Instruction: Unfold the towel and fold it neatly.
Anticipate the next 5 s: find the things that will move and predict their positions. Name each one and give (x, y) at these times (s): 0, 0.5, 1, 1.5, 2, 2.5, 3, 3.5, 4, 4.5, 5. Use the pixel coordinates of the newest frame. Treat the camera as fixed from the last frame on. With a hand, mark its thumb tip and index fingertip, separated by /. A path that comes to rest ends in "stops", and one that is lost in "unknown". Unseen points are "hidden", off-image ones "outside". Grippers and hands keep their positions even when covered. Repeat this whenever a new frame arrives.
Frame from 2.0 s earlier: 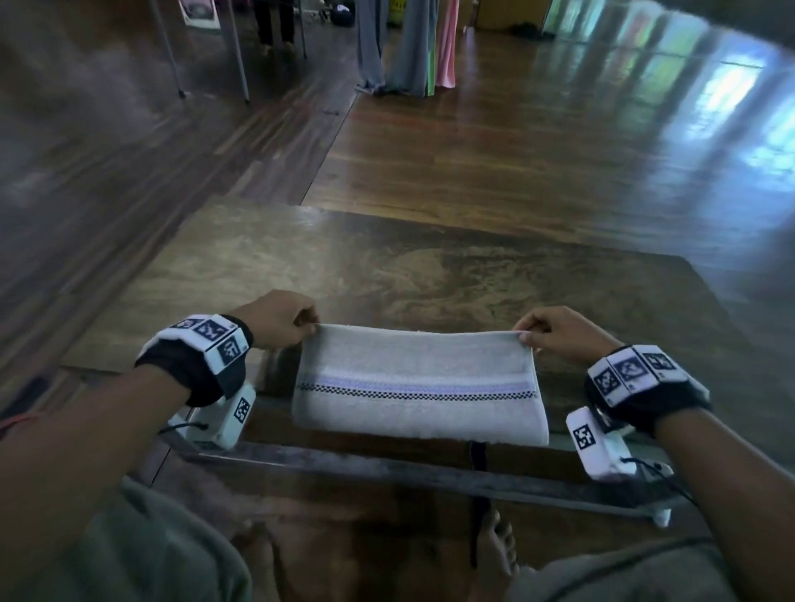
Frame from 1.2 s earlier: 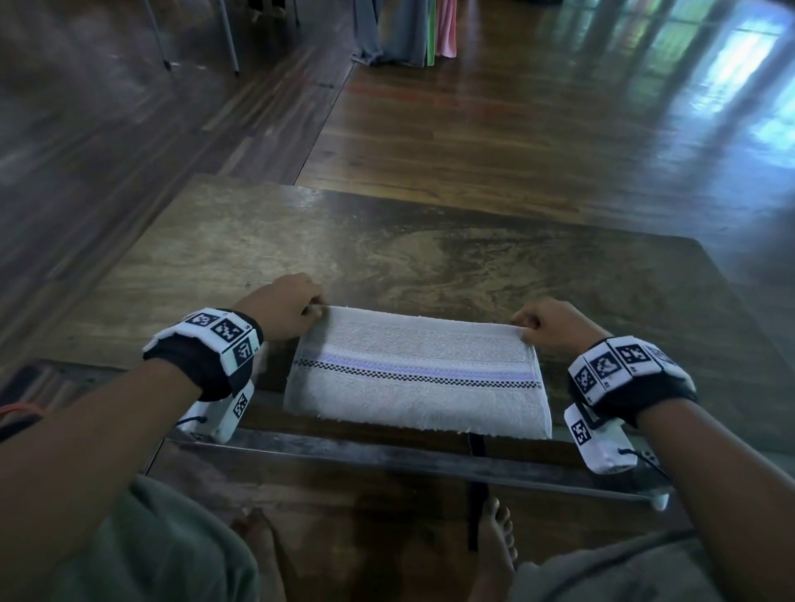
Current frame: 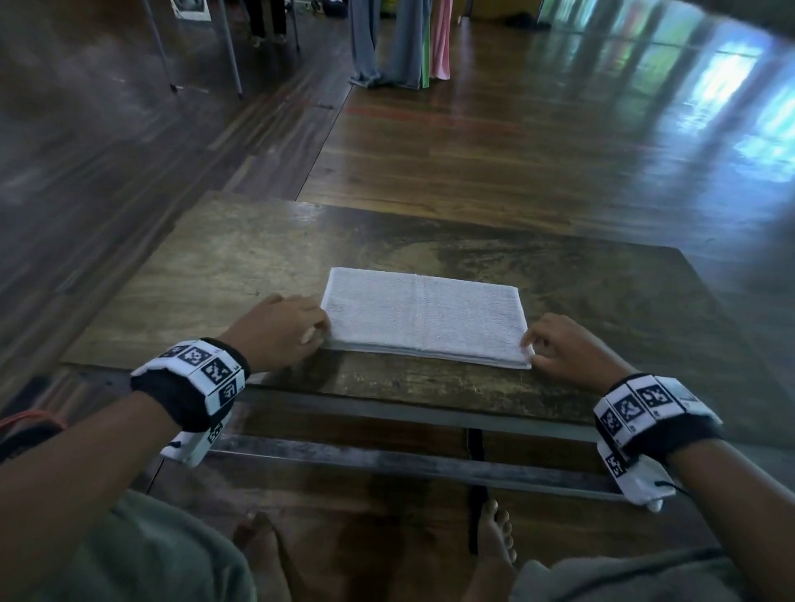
white towel with checkered stripe: (425, 317) (423, 317) (425, 337) (392, 337) (372, 329) (403, 331) (412, 337) (415, 341) (424, 349) (422, 373) (423, 377)
left hand: (322, 336)/(327, 331) (314, 323)/(318, 325) (328, 349)/(313, 350) (328, 343)/(300, 357) (313, 329)/(298, 327) (380, 331)/(380, 310) (426, 401)/(433, 380) (446, 407)/(445, 393) (393, 335)/(401, 323) (390, 348)/(398, 361) (386, 328)/(388, 327)
right hand: (529, 355)/(522, 349) (532, 349)/(519, 348) (520, 348)/(514, 365) (355, 282)/(354, 274) (340, 270)/(340, 264) (421, 257)/(421, 254) (468, 312)/(470, 308) (465, 325)/(471, 320) (435, 385)/(429, 381) (461, 338)/(450, 338) (463, 326)/(458, 328)

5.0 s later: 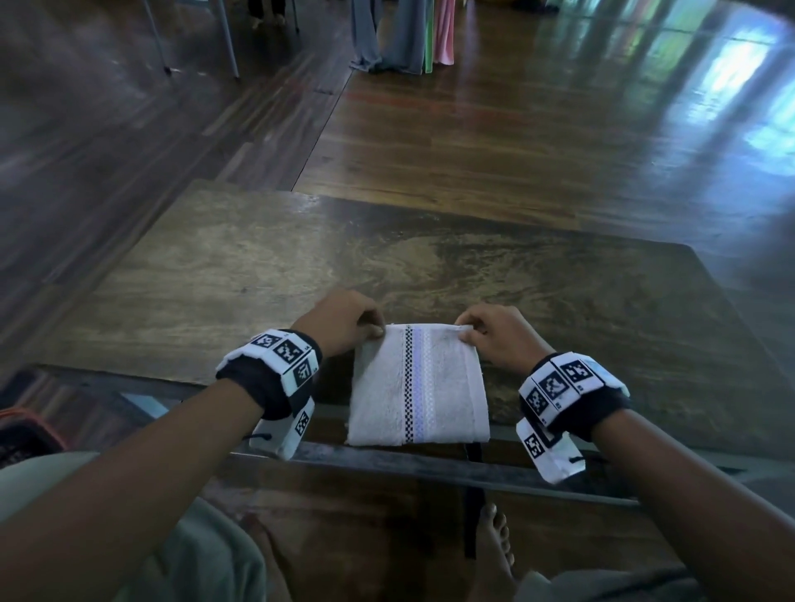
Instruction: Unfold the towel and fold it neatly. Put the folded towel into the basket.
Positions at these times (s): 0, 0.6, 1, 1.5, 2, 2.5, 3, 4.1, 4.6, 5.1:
white towel with checkered stripe: (417, 384) (419, 378) (419, 382) (421, 371) (421, 371) (419, 369) (416, 366) (426, 379) (92, 444) outside
left hand: (380, 329)/(382, 328) (375, 319)/(378, 322) (388, 325)/(401, 318) (412, 355)/(401, 318) (358, 337)/(347, 310) (373, 351)/(354, 371) (372, 340)/(361, 348) (282, 245)/(289, 220) outside outside
right hand: (462, 329)/(456, 330) (462, 318)/(461, 319) (455, 348)/(455, 337) (440, 356)/(450, 322) (497, 339)/(503, 320) (460, 352)/(472, 377) (459, 345)/(469, 360) (578, 249)/(534, 278) (268, 279)/(278, 289) outside

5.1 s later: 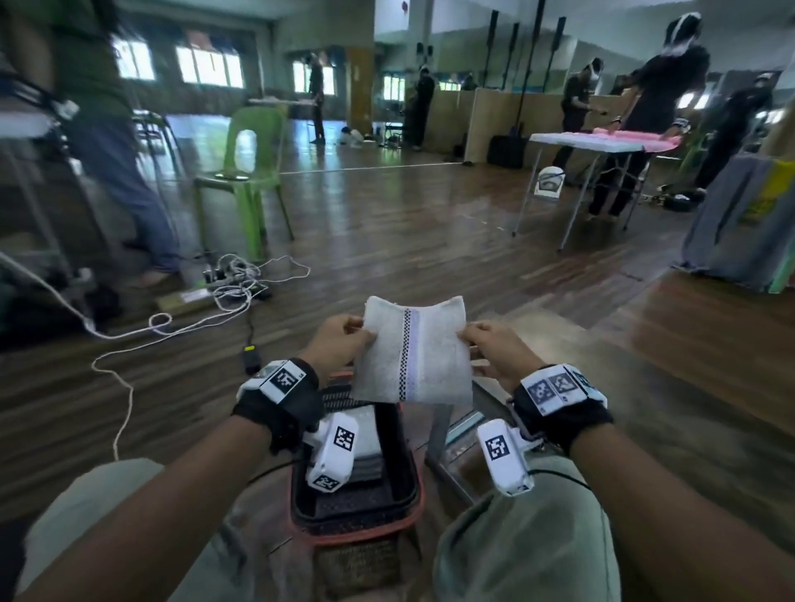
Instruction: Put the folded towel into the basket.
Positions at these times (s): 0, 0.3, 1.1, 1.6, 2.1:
white towel with checkered stripe: (414, 353) (344, 342) (341, 414) (340, 419) (343, 423)
left hand: (374, 331)/(370, 325) (305, 325)/(305, 319) (316, 416)/(322, 423) (317, 422)/(317, 422) (317, 427)/(317, 426)
right hand: (458, 332)/(454, 335) (387, 325)/(382, 326) (369, 407)/(367, 416) (367, 413)/(367, 414) (374, 414)/(371, 418)

